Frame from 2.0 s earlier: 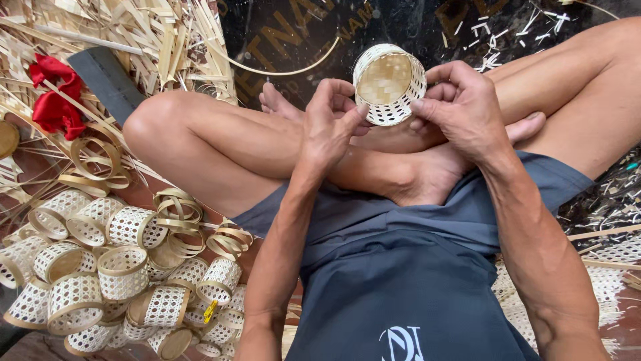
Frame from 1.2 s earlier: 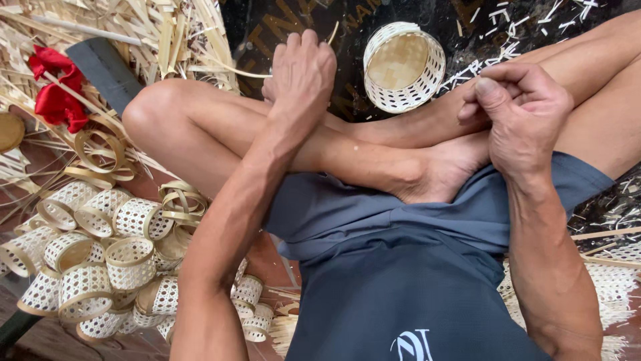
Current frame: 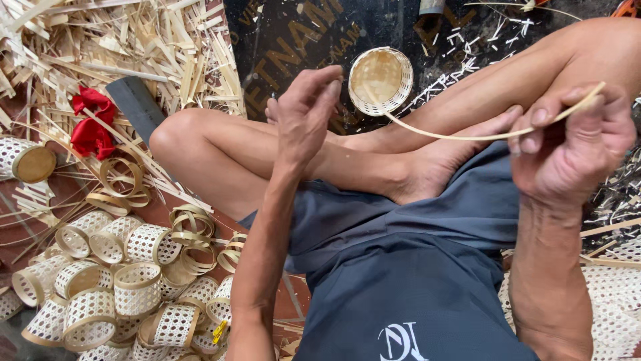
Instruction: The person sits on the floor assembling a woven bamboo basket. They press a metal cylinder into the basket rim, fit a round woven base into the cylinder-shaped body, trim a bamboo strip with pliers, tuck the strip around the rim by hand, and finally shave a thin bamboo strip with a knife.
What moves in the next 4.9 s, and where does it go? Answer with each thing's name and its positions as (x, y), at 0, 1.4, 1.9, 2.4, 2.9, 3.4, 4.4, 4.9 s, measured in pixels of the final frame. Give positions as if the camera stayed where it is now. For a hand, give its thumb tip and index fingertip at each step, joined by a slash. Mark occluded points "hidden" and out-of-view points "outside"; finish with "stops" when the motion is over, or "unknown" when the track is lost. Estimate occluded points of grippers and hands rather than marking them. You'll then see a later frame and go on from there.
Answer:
woven bamboo basket: (381, 81) (381, 81) (381, 81) (381, 81) (388, 112) (390, 108) (388, 115) (381, 102)
thin curved bamboo strip: (481, 138) (460, 132) (461, 116) (439, 89) (376, 68) (367, 91) (375, 99) (366, 105)
left hand: (333, 85)/(340, 69) (369, 137)/(373, 129) (354, 119)/(367, 104) (350, 136)/(358, 122) (346, 138)/(357, 122) (354, 135)/(364, 120) stops
right hand: (593, 112)/(566, 116) (517, 104)/(497, 107) (494, 82)/(482, 83) (451, 62)/(454, 40) (406, 84)/(394, 62) (397, 98)/(381, 87) (405, 127)/(402, 114) (376, 127)/(382, 115)

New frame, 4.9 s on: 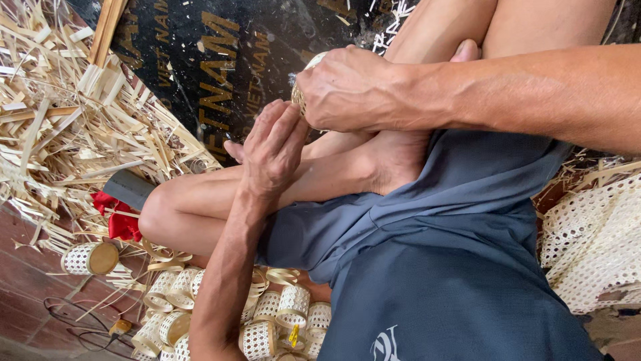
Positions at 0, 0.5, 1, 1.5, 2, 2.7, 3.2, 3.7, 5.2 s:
woven bamboo basket: (312, 85) (312, 85) (320, 91) (318, 90) (320, 80) (327, 75) (322, 78) (331, 77) (329, 46)
thin curved bamboo strip: (297, 96) (295, 94) (303, 91) (301, 84) (306, 73) (312, 59) hidden hidden hidden
gray cylindrical pipe: hidden hidden hidden hidden outside outside outside outside (325, 70)
left hand: (304, 132)/(303, 115) (303, 131)/(304, 116) (302, 133)/(303, 117) (305, 131)/(304, 112) (307, 135)/(304, 111) (307, 132)/(305, 107) (324, 122)/(319, 101) (345, 110)/(339, 118) (365, 67)/(361, 75)
right hand: (325, 110)/(326, 92) (328, 116)/(329, 98) (335, 109)/(338, 89) (343, 107)/(337, 74) (329, 115)/(323, 89) (336, 104)/(332, 94) outside unknown

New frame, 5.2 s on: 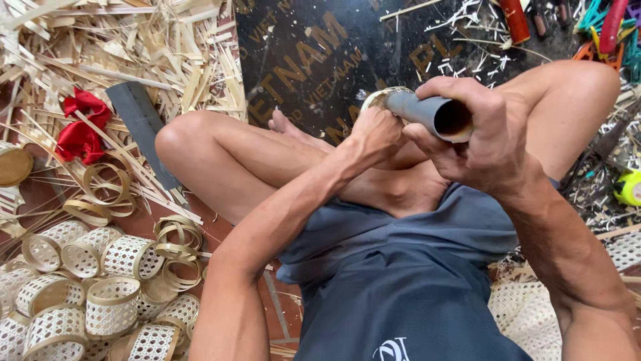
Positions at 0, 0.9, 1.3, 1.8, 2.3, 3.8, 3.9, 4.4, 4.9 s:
woven bamboo basket: (381, 106) (382, 115) (379, 119) (380, 117) (377, 113) (370, 116) (368, 119) (377, 132) (380, 133)
gray cylindrical pipe: (426, 111) (429, 101) (430, 121) (441, 113) (427, 119) (401, 120) (401, 124) (404, 128) (394, 128)
left hand: (397, 133)/(390, 138) (394, 144)/(386, 145) (393, 149)/(383, 151) (395, 144)/(388, 148) (393, 145)/(386, 146) (398, 152)/(403, 138) (385, 159)/(398, 145) (350, 149)/(347, 120) (355, 145)/(355, 130)
right hand: (402, 126)/(445, 76) (413, 115)/(448, 72) (403, 115)/(439, 68) (415, 120)/(450, 78) (411, 135)/(440, 89) (394, 139)/(418, 97) (394, 140)/(417, 96) (450, 140)/(440, 144) (432, 138)/(436, 146)

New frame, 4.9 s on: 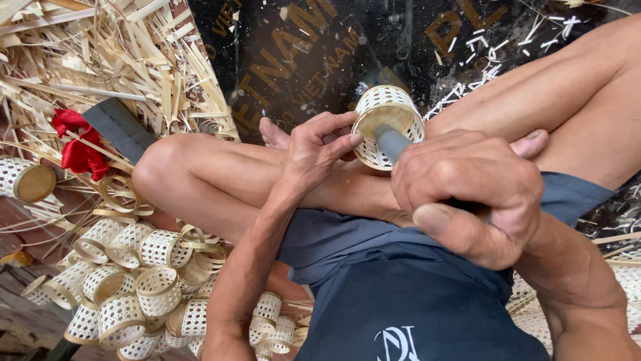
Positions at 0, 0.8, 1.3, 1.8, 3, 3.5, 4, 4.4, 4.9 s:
woven bamboo basket: (388, 126) (381, 115) (377, 111) (380, 109) (392, 108) (400, 100) (411, 97) (401, 88) (306, 88)
gray cylindrical pipe: (397, 146) (456, 229) (508, 313) hidden (357, 237) (336, 220) (387, 226) outside outside
left hand: (357, 139)/(358, 118) (352, 125)/(360, 108) (351, 119)/(355, 109) (353, 113)/(361, 105) (369, 98)/(376, 83) (376, 95)/(382, 75) (383, 94)/(387, 79) (356, 81)/(356, 66) (303, 78)/(312, 64)
right hand: (429, 218)/(439, 216) (404, 185)/(405, 193) (415, 212)/(412, 219) (401, 218)/(396, 222) (432, 210)/(423, 207) (393, 210)/(396, 194) (447, 200)/(440, 188) outside (572, 2)/outside

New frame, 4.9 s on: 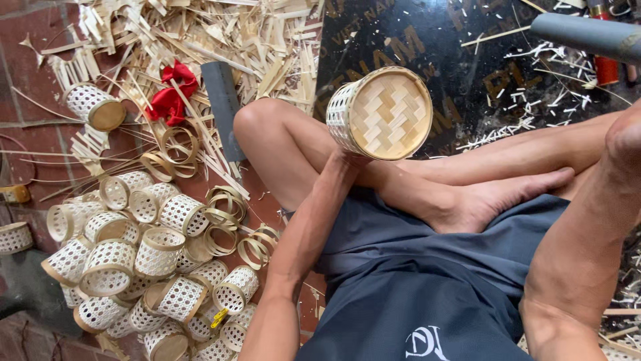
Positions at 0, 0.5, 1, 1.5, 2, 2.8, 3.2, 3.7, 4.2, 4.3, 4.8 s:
woven bamboo basket: (381, 113) (377, 138) (422, 121) (439, 133) (429, 145) (433, 147) (435, 148) (440, 134) (438, 129) (441, 128) (452, 108)
gray cylindrical pipe: (586, 36) (591, 0) (548, 52) (554, 70) stops
bamboo rim ring: (425, 127) (425, 121) (425, 116) (437, 133) (431, 145) (442, 147) (438, 150) (441, 137) (439, 133) (442, 131) (454, 110)
left hand: (382, 105)/(391, 98) (383, 106)/(392, 101) (402, 108)/(402, 100) (418, 142)/(408, 142) (419, 126)/(420, 112) (403, 135)/(406, 117) (419, 140)/(414, 119) (427, 125)/(424, 105) (426, 122)/(421, 100) (424, 120)/(421, 100) (432, 89)/(428, 77)
right hand: (591, 100)/(606, 94) (563, 53)/(587, 38) (534, 72)/(560, 54) (466, 114)/(468, 106) (450, 121)/(454, 111) (472, 142)/(477, 128) (466, 140)/(468, 129) (468, 129)/(469, 118) (468, 132)/(465, 111) (470, 126)/(466, 106) (465, 90)/(473, 84)

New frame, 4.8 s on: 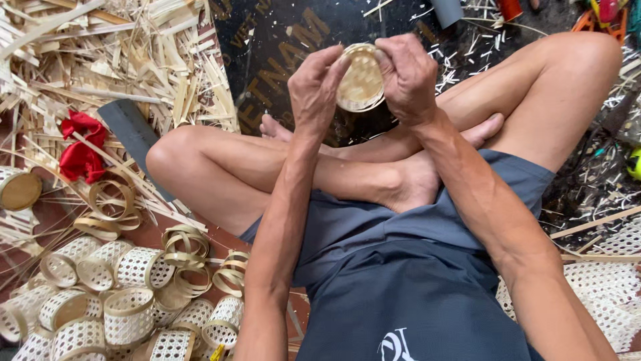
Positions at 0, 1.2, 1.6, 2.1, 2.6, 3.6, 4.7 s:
woven bamboo basket: (360, 77) (365, 81) (369, 77) (352, 78) (352, 78) (358, 101) (361, 98)
bamboo rim ring: (360, 79) (364, 82) (368, 79) (352, 80) (352, 80) (358, 101) (361, 98)
left hand: (344, 60)/(337, 49) (349, 58)/(351, 43) (347, 52)/(355, 40) (343, 75)/(335, 49) (327, 81)/(311, 72) (337, 67)/(345, 62) (346, 77)/(349, 60)
right hand: (372, 53)/(378, 45) (393, 49)/(396, 47) (392, 37)/(396, 55) (402, 44)/(399, 38) (369, 73)/(380, 44) (363, 71)/(354, 44) (375, 71)/(367, 58)

